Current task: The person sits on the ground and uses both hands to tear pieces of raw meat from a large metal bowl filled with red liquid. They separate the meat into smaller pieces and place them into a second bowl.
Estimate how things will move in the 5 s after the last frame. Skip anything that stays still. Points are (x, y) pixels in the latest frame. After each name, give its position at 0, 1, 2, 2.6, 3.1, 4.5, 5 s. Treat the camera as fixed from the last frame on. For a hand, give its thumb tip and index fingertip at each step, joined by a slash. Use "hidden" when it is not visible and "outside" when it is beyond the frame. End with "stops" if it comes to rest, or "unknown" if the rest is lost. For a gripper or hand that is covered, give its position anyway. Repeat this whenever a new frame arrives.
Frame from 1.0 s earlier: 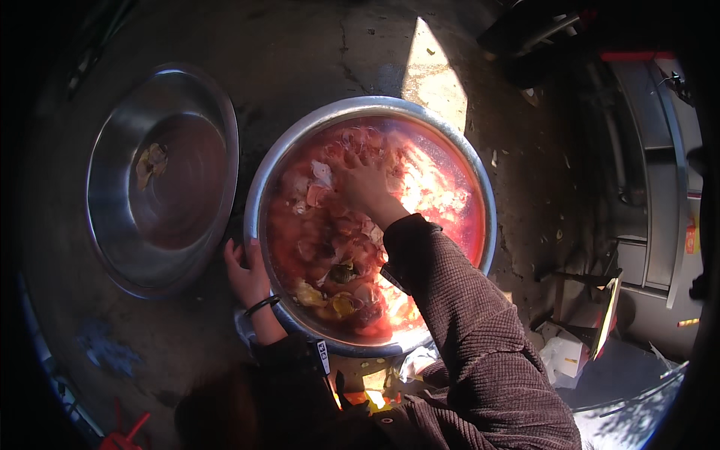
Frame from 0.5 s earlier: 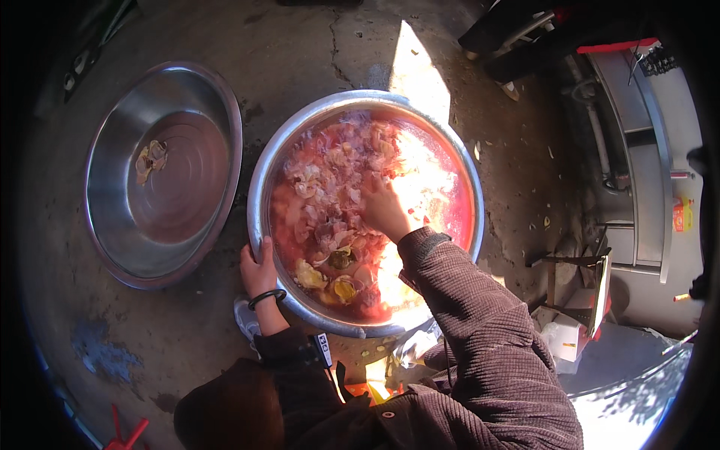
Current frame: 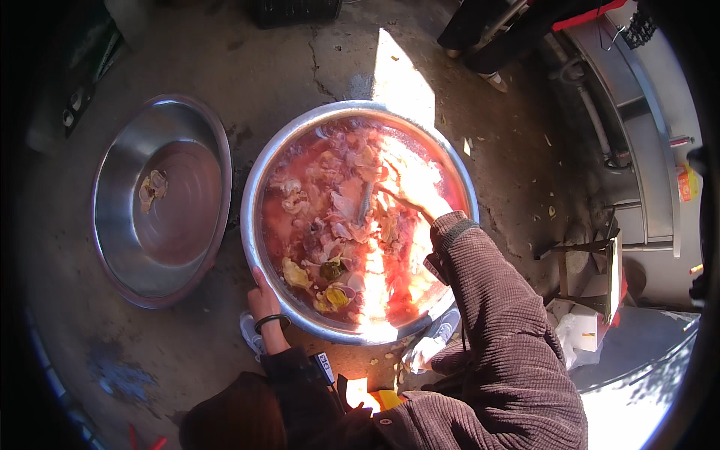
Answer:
left hand: (255, 265)/(267, 288) (275, 261)/(268, 276) (268, 276)/(274, 290) stops
right hand: (384, 187)/(388, 157) (336, 238)/(330, 202) (380, 220)/(380, 197) (374, 190)/(380, 153) (372, 189)/(377, 153) (367, 185)/(376, 150) (367, 191)/(376, 153)

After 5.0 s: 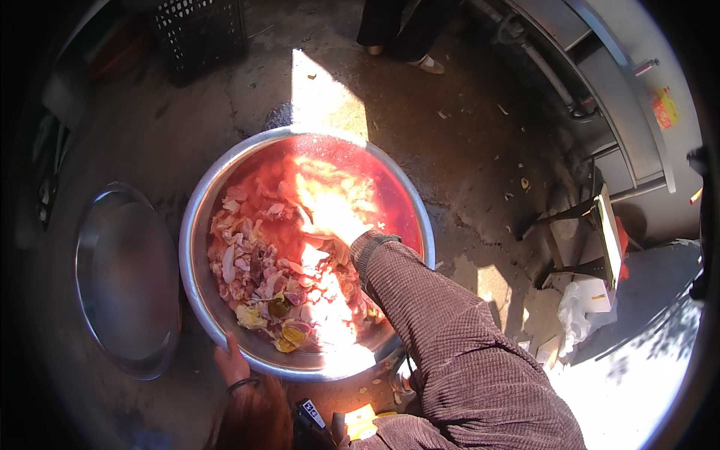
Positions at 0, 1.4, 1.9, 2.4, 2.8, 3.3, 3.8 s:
right hand: (304, 221)/(303, 180) (312, 238)/(311, 201) (301, 232)/(297, 196) (301, 233)/(297, 195) (301, 231)/(299, 198) (305, 227)/(303, 195) (302, 220)/(304, 196)

